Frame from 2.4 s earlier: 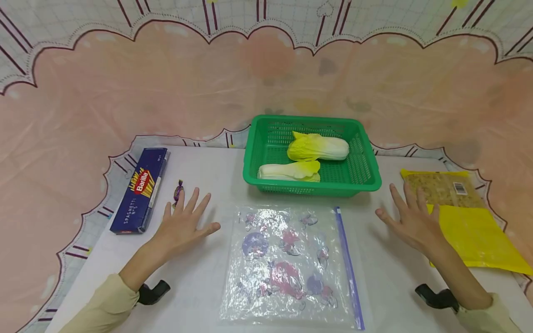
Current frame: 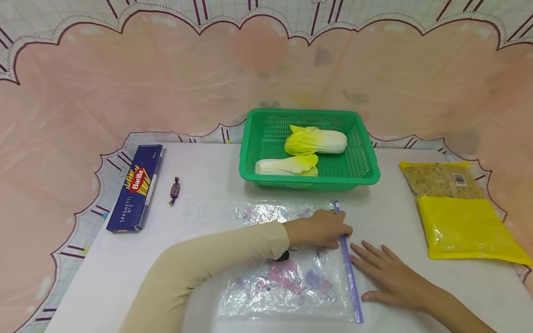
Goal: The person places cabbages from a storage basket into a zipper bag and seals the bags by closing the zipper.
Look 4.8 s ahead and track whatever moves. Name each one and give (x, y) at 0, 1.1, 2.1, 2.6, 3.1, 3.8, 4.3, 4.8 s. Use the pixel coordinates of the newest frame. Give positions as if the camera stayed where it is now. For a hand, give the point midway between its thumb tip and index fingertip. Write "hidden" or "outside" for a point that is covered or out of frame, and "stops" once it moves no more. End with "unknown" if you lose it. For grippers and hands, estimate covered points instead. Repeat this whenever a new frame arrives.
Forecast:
clear zipper bag with purple seal: (288, 264) (290, 260) (292, 255) (287, 255) (288, 255) (282, 259) (281, 258) (264, 265)
left hand: (336, 241) (338, 247) (316, 237) (285, 235) (284, 242) (280, 244) (277, 241) (264, 241)
right hand: (347, 276) (340, 268) (342, 270) (348, 258) (346, 253) (338, 253) (336, 253) (336, 213)

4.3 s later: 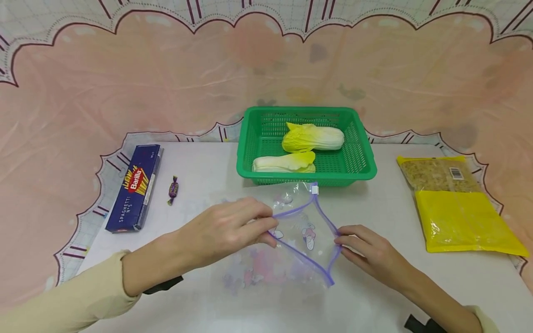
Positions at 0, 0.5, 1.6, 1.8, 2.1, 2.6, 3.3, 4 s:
clear zipper bag with purple seal: (277, 253) (260, 261) (247, 259) (247, 259) (245, 259) (244, 258) (242, 259) (238, 258)
slender napa cabbage: (285, 164) (285, 164) (285, 164) (285, 164) (285, 164) (282, 166) (280, 156) (315, 200)
left hand: (272, 237) (260, 238) (250, 235) (249, 235) (247, 235) (245, 233) stops
right hand: (332, 248) (332, 209) (258, 160) (255, 163) (253, 164) (255, 166) (251, 146) (283, 198)

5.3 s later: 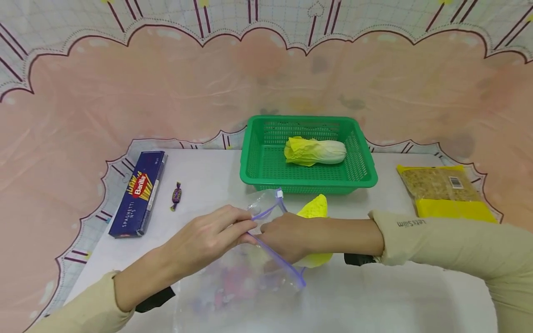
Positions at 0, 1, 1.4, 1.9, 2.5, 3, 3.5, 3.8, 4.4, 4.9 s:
clear zipper bag with purple seal: (236, 268) (228, 266) (234, 267) (242, 263) (248, 263) (286, 218) (273, 219) (274, 219) (266, 217) (247, 223)
slender napa cabbage: (296, 242) (281, 240) (286, 238) (292, 226) (287, 232) (289, 201) (275, 226) (276, 226) (266, 224) (248, 230)
left hand: (250, 235) (250, 227) (252, 221) (257, 218) (257, 217) (230, 214) (213, 208) (211, 206) (210, 192) (203, 189)
right hand: (256, 255) (282, 221) (313, 238) (297, 241) (301, 236) (332, 187) (316, 187) (321, 187) (319, 194) (315, 159)

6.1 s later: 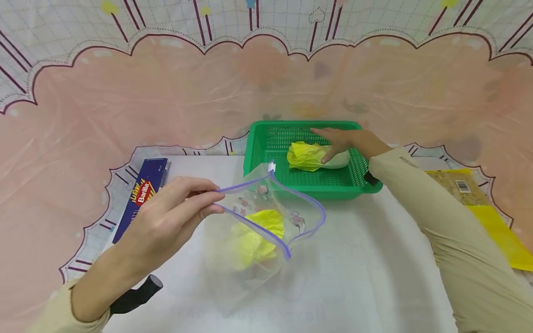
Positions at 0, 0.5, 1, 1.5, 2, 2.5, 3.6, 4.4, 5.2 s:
clear zipper bag with purple seal: (257, 235) (259, 236) (261, 236) (261, 236) (258, 238) (263, 240) (258, 250) (253, 257) (255, 262)
slender napa cabbage: (256, 240) (260, 243) (262, 243) (261, 242) (259, 244) (263, 245) (258, 252) (245, 253) (246, 260)
plump napa cabbage: (318, 156) (318, 156) (318, 156) (318, 156) (310, 130) (327, 146) (321, 207) (321, 205) (301, 220)
left hand: (218, 205) (221, 206) (222, 207) (222, 206) (222, 205) (228, 206) (241, 208) (248, 217) (259, 215)
right hand: (310, 146) (310, 137) (312, 148) (310, 151) (309, 125) (335, 145) (322, 200) (312, 203) (281, 221)

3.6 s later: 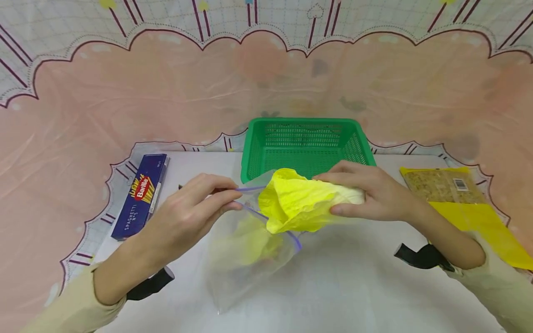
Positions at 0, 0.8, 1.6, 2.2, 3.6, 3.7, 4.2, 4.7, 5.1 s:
clear zipper bag with purple seal: (252, 244) (246, 251) (249, 256) (248, 254) (237, 264) (237, 261) (248, 240) (244, 240) (240, 244)
slender napa cabbage: (252, 246) (239, 248) (240, 254) (237, 254) (222, 270) (223, 268) (240, 249) (234, 252) (231, 257)
plump napa cabbage: (309, 201) (302, 199) (281, 214) (265, 225) (252, 241) (250, 239) (259, 211) (252, 212) (248, 216)
left hand: (235, 203) (242, 213) (254, 210) (257, 215) (257, 222) (253, 219) (226, 201) (227, 198) (217, 198)
right hand: (317, 196) (307, 200) (276, 217) (262, 217) (248, 219) (249, 218) (295, 211) (289, 225) (287, 229)

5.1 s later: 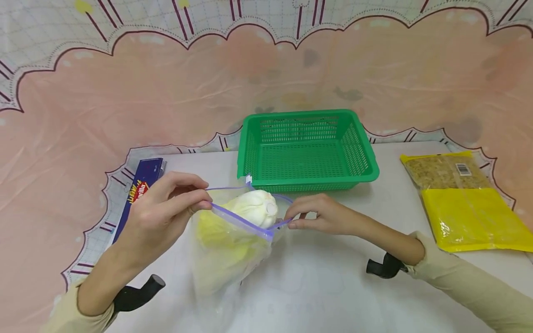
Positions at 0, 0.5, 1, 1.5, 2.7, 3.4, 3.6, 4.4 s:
clear zipper bag with purple seal: (233, 246) (236, 232) (257, 214) (248, 226) (247, 225) (247, 225) (247, 225) (242, 224)
slender napa cabbage: (225, 260) (234, 251) (270, 210) (257, 222) (255, 223) (254, 224) (254, 224) (249, 224)
plump napa cabbage: (240, 217) (246, 207) (234, 194) (218, 202) (224, 206) (225, 206) stops
left hand: (205, 202) (187, 198) (175, 197) (171, 198) (180, 202) (184, 205) (184, 205) (191, 209)
right hand: (284, 227) (289, 216) (284, 186) (283, 183) (285, 180) (282, 181) (283, 182) (270, 216)

